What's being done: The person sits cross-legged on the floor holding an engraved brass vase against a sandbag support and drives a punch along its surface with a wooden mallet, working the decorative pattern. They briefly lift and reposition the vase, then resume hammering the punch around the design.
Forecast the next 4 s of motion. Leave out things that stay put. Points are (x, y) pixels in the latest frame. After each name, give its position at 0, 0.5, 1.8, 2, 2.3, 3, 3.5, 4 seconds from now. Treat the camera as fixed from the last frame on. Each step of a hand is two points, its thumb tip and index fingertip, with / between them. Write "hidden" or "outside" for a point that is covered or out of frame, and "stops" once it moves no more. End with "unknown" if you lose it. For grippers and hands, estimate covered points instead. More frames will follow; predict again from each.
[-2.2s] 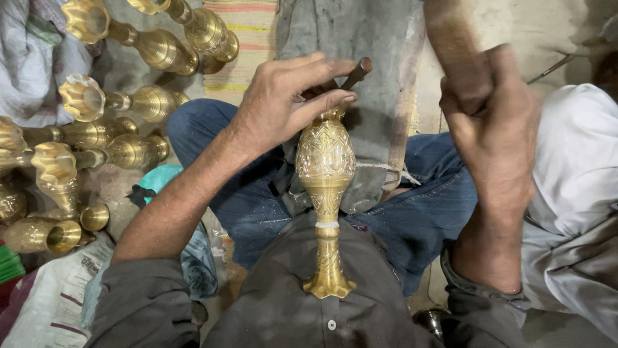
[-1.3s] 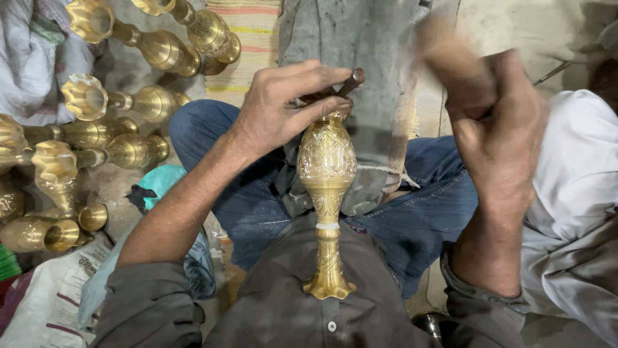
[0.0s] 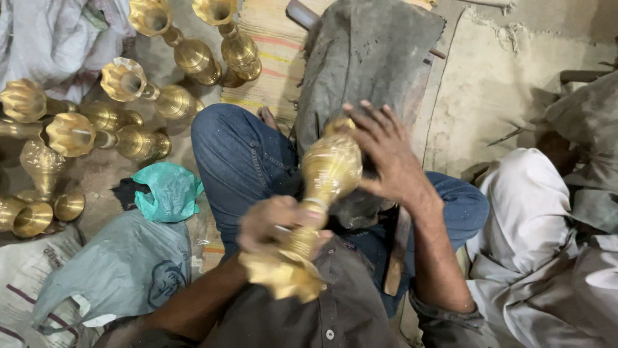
engraved brass vase: (321, 193) (211, 281) (159, 141) stops
engraved brass vase: (234, 41) (234, 41) (234, 41) (234, 41) (234, 41) (347, 208) (319, 216) (321, 218)
dark metal punch: hidden hidden hidden hidden (206, 39) hidden hidden (271, 143)
left hand: (329, 233)/(314, 219) (142, 321)/(165, 266) (148, 119)/(96, 122) (186, 132)/(178, 139) (248, 20)/outside (327, 262)/(345, 262) (295, 273)/(315, 266) (300, 139)/(277, 117)
right hand: (340, 180)/(341, 126) (302, 289)/(272, 281) (307, 182)/(317, 178) (305, 183)/(315, 177) (298, 181)/(309, 176) (373, 211)/(327, 203) (322, 229)/(307, 229) (321, 230)/(309, 225)

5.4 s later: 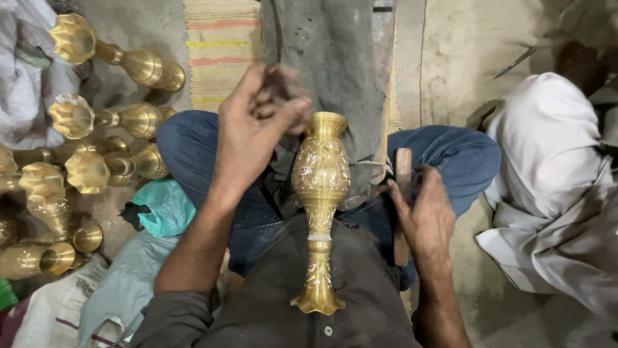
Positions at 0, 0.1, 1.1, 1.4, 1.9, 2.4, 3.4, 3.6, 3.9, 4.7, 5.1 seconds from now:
wooden mallet stick: (402, 205) (402, 205) (430, 102) (446, 97) (462, 89) (514, 73) (446, 95) (444, 96) (457, 94) (445, 98) (442, 101)
dark metal punch: (288, 92) (308, 93) (348, 104) (344, 109) (345, 106) (344, 105) (349, 99) (350, 99) (353, 97) stops
left hand: (301, 97)/(297, 85) (316, 105)/(313, 83) (345, 125)/(346, 93) (343, 126)/(343, 94) (341, 125)/(341, 94) (343, 126)/(343, 94) (348, 120)/(346, 88) (350, 117)/(347, 86) (352, 117)/(350, 84) (354, 117)/(354, 84) (353, 119)/(355, 85)
right hand: (388, 187)/(420, 170) (386, 199)/(418, 184) (406, 129)/(421, 88) (425, 114)/(435, 83) (442, 110)/(453, 92) (442, 89)/(465, 85) (437, 114)/(454, 95) (434, 115)/(445, 97) (427, 111)/(448, 98) (424, 118)/(445, 108) (424, 123)/(437, 113)

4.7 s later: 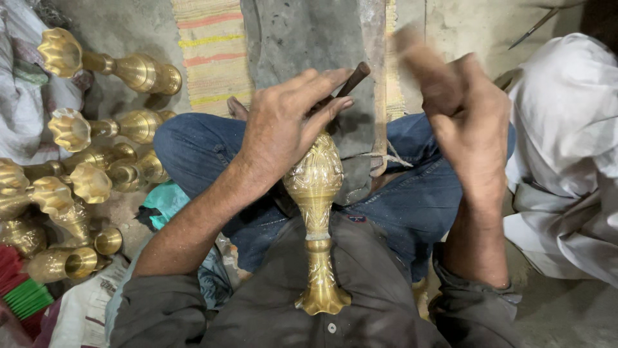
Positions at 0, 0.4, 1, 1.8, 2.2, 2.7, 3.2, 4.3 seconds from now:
wooden mallet stick: (436, 81) (437, 84) (440, 84) (435, 60) (427, 71) (438, 59) (424, 73) (422, 68)
dark metal punch: (349, 85) (350, 85) (351, 86) (326, 94) (327, 93) (332, 92) (330, 92) (329, 87)
left hand: (349, 106)/(345, 71) (348, 108)/(347, 72) (346, 111)/(348, 74) (330, 110)/(323, 80) (330, 109)/(323, 80) (334, 112)/(328, 77) (333, 108)/(326, 75) (331, 108)/(323, 74)
right hand: (428, 99)/(449, 87) (428, 105)/(443, 93) (429, 109)/(440, 98) (426, 69)/(444, 34) (433, 76)/(451, 57) (431, 79)/(454, 54) (441, 81)/(453, 50) (437, 80)/(453, 58)

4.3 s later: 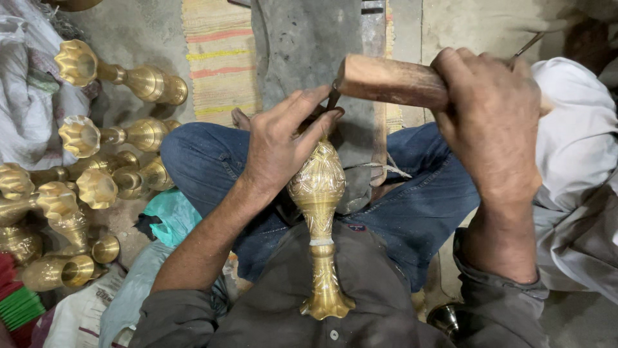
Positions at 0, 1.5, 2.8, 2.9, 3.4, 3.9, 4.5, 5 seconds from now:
wooden mallet stick: (420, 85) (432, 74) (432, 73) (417, 88) (432, 81) (417, 92) (414, 95) (426, 91)
dark metal punch: (332, 101) (335, 102) (337, 97) (338, 97) (339, 97) (340, 97) stops
left hand: (333, 120)/(327, 89) (338, 122)/(332, 89) (338, 118)/(333, 85) (339, 118)/(334, 85) (339, 120)/(335, 88) (341, 118)/(336, 85) stops
right hand: (434, 96)/(448, 77) (423, 93)/(445, 79) (427, 98)/(443, 83) (425, 100)/(440, 88) (426, 100)/(440, 85) (430, 104)/(437, 94) (418, 111)/(432, 101) (419, 111)/(439, 97)

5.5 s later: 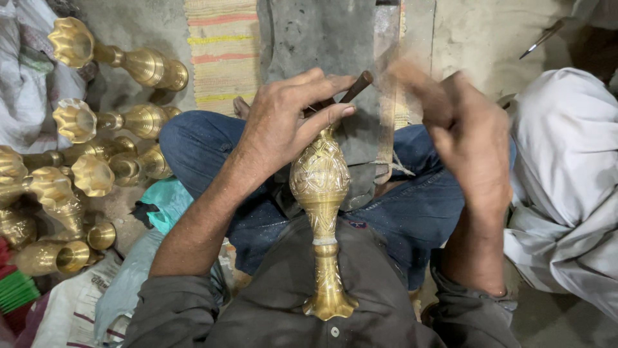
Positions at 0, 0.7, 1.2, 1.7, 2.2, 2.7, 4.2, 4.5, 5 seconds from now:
wooden mallet stick: (433, 97) (440, 95) (459, 88) (434, 100) (425, 142) (351, 262) (431, 71) (429, 81) (437, 63)
dark metal punch: (352, 91) (355, 95) (356, 96) (355, 97) (322, 82) (275, 89) (322, 105) (319, 108) (322, 102)
left hand: (348, 114)/(350, 78) (349, 118)/(353, 85) (351, 118)/(354, 85) (348, 119)/(356, 86) (327, 103)/(330, 73) (289, 101)/(279, 71) (327, 121)/(320, 89) stops
right hand: (426, 110)/(447, 93) (433, 110)/(452, 99) (433, 115)/(453, 93) (432, 114)/(452, 97) (422, 146)/(422, 124) (350, 267)/(328, 262) (444, 90)/(458, 74) (444, 85)/(459, 68) (445, 88)/(460, 68)

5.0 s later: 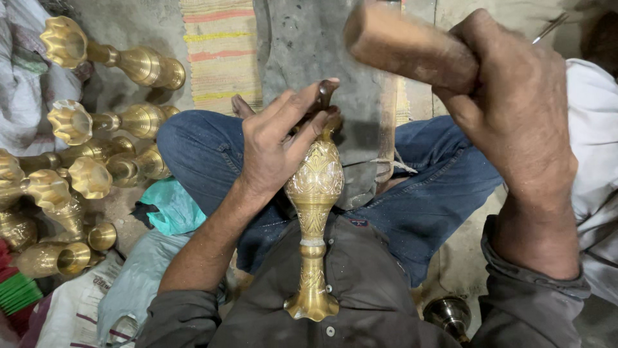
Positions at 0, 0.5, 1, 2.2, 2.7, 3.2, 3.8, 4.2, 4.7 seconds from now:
wooden mallet stick: (439, 58) (438, 69) (437, 77) (446, 54) (434, 74) (443, 59) (454, 46) (451, 56) (428, 78)
dark metal punch: (322, 100) (325, 103) (325, 104) (331, 94) (332, 100) (334, 93) stops
left hand: (328, 118)/(322, 85) (329, 120)/(323, 84) (332, 120)/(325, 83) (335, 117)/(325, 80) (334, 120)/(326, 83) (338, 116)/(327, 81) (336, 118)/(327, 82) (337, 116)/(331, 78) (338, 113)/(335, 74)
right hand: (447, 84)/(463, 63) (437, 81)/(459, 57) (453, 90)/(470, 66) (451, 80)/(469, 62) (452, 84)/(466, 65) (458, 82)/(466, 58) (442, 78)/(452, 45) (442, 84)/(461, 69) (438, 87)/(453, 78)

